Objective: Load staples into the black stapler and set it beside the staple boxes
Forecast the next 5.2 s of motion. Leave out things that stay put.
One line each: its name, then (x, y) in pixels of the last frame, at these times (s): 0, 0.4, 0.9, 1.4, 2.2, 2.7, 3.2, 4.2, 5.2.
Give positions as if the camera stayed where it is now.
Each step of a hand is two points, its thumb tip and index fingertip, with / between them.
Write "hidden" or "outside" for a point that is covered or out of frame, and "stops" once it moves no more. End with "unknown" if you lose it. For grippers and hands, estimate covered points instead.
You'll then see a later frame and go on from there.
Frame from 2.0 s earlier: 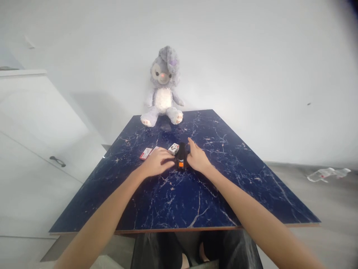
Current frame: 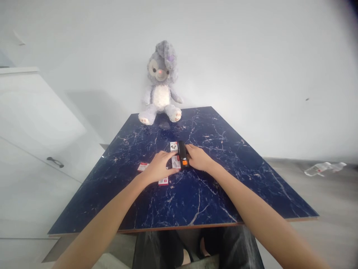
black stapler with orange end: (182, 153) (183, 153) (182, 154) (182, 154) (182, 154) (182, 154) (183, 153) (189, 146) (191, 143)
white box with black print: (174, 146) (174, 146) (174, 146) (174, 146) (174, 146) (175, 148) (175, 148) (181, 143) (183, 141)
red and white staple box: (143, 167) (143, 167) (143, 167) (147, 166) (179, 159) (176, 160) (177, 159) (185, 152) (188, 149)
red and white staple box: (163, 180) (164, 174) (175, 160) (175, 160) (175, 165) (175, 167) (174, 166) (182, 157) (185, 155)
red and white staple box: (176, 162) (176, 167) (176, 167) (176, 167) (178, 169) (178, 170) (179, 169) (188, 160) (191, 158)
left hand: (178, 170)/(179, 153) (161, 181)/(171, 156) (177, 169)/(179, 154) (157, 169)/(151, 152) (180, 170)/(179, 142) (172, 151)/(174, 143) (177, 172)/(169, 141) (184, 161)/(176, 140) (188, 159)/(183, 138)
right hand: (187, 154)/(183, 150) (187, 155)/(183, 150) (188, 155)/(183, 150) (187, 155)/(183, 149) (189, 155)/(183, 149) (188, 155)/(183, 150) (190, 148)/(187, 150) (188, 146)/(189, 145) (191, 142)/(193, 146)

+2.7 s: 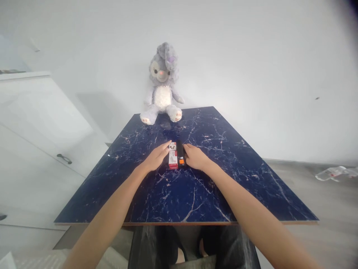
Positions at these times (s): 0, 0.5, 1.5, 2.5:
black stapler with orange end: (180, 153) (181, 152) (187, 145) (189, 142)
white box with black print: (173, 146) (173, 147) (178, 142) (180, 140)
red and white staple box: (173, 158) (174, 157) (182, 150) (185, 148)
red and white staple box: (173, 166) (172, 165) (180, 156) (184, 154)
red and white staple box: (173, 168) (174, 167) (184, 158) (188, 157)
left hand: (169, 149)/(173, 142) (174, 170)/(168, 140) (182, 160)/(174, 139) (185, 157)/(182, 138)
right hand: (186, 154)/(182, 149) (188, 148)/(185, 149) (186, 145)/(188, 145) (189, 142)/(192, 145)

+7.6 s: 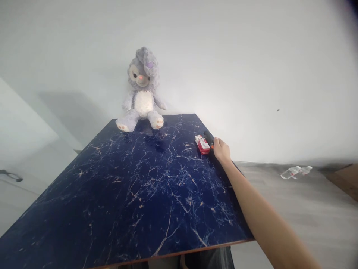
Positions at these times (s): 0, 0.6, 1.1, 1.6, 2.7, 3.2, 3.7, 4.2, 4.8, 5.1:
black stapler with orange end: (209, 139) (207, 139) (177, 146) (78, 164) (84, 168) stops
white box with black print: (199, 139) (199, 139) (172, 145) hidden (103, 155) stops
red and white staple box: (204, 145) (204, 145) (177, 152) (94, 160) (91, 162) (76, 153) (93, 153) (102, 153) (99, 155) (101, 157)
red and white staple box: (205, 150) (205, 150) (178, 158) hidden hidden (89, 167) hidden hidden hidden hidden
red and white staple box: (205, 153) (205, 153) (178, 161) hidden hidden (90, 172) hidden hidden hidden hidden
silver strip of staples: hidden hidden hidden hidden hidden hidden hidden (117, 145) (107, 148) (107, 149)
right hand: (216, 137)/(211, 145) (211, 139)/(209, 144) (179, 147)/(181, 148) (106, 158)/(113, 152) (128, 156)/(123, 151) (123, 156)/(119, 150) (130, 147)/(132, 143) (118, 148)/(119, 146) (112, 151)/(108, 149) (111, 152)/(107, 150)

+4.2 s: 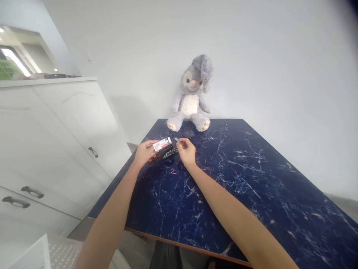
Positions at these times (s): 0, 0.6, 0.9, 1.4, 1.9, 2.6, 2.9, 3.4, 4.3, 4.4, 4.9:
red and white staple box: (162, 145) (161, 146) (163, 148) (165, 148) (168, 144) (156, 145) (151, 146) (151, 147) (169, 162) stops
left hand: (158, 145)/(158, 142) (159, 146)/(159, 142) (160, 147)/(161, 144) (160, 148)/(163, 144) (164, 147)/(165, 143) (155, 141)/(159, 139) (146, 143)/(150, 142) (152, 147)/(152, 145) (157, 146)/(160, 145) (158, 146)/(161, 146) (151, 160)/(151, 154)
right hand: (179, 143)/(178, 141) (175, 144)/(170, 142) (175, 145)/(170, 143) (172, 144)/(173, 144) (176, 142)/(174, 144) (181, 143)/(179, 141) (180, 150)/(181, 143) (180, 150)/(180, 143) (177, 151)/(173, 139) (175, 152)/(171, 139) (184, 151)/(180, 144)

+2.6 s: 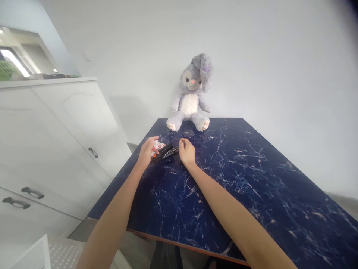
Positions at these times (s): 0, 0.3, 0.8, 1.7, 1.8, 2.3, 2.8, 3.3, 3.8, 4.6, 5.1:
red and white staple box: (156, 144) (150, 146) (151, 146) (169, 162) (168, 162) (170, 162) (170, 162) (170, 162) (170, 162) (168, 164) (170, 167)
red and white staple box: hidden hidden hidden hidden hidden (149, 157) (152, 169) hidden hidden hidden hidden
left hand: (155, 141)/(159, 139) (146, 143)/(150, 142) (152, 146)/(152, 144) (157, 145)/(160, 145) (158, 145)/(161, 146) (151, 159)/(151, 154) (148, 171)/(149, 170) (155, 165)/(155, 156) stops
right hand: (181, 143)/(179, 140) (180, 149)/(181, 142) (180, 149)/(180, 143) (177, 150)/(173, 139) (174, 152)/(171, 138) (184, 150)/(180, 143) (193, 163)/(186, 158) (188, 170)/(180, 169) (190, 169)/(182, 165) (172, 168)/(175, 166) (173, 169)/(176, 168)

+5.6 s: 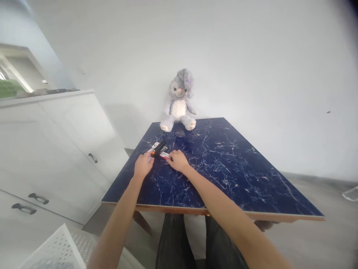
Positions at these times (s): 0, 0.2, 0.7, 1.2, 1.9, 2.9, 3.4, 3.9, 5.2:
left hand: (152, 159)/(151, 154) (153, 158)/(151, 153) (151, 158)/(152, 152) (153, 154)/(154, 152) (156, 150)/(155, 148) (183, 162)/(186, 158) (157, 147)/(156, 142) (158, 149)/(158, 145) (158, 149)/(157, 147)
right hand: (167, 160)/(169, 161) (167, 163)/(166, 161) (170, 161)/(166, 158) (175, 153)/(171, 151) (169, 150)/(167, 143) (194, 157)/(189, 148) (193, 158)/(188, 157) (193, 158)/(188, 158) (172, 148)/(170, 141)

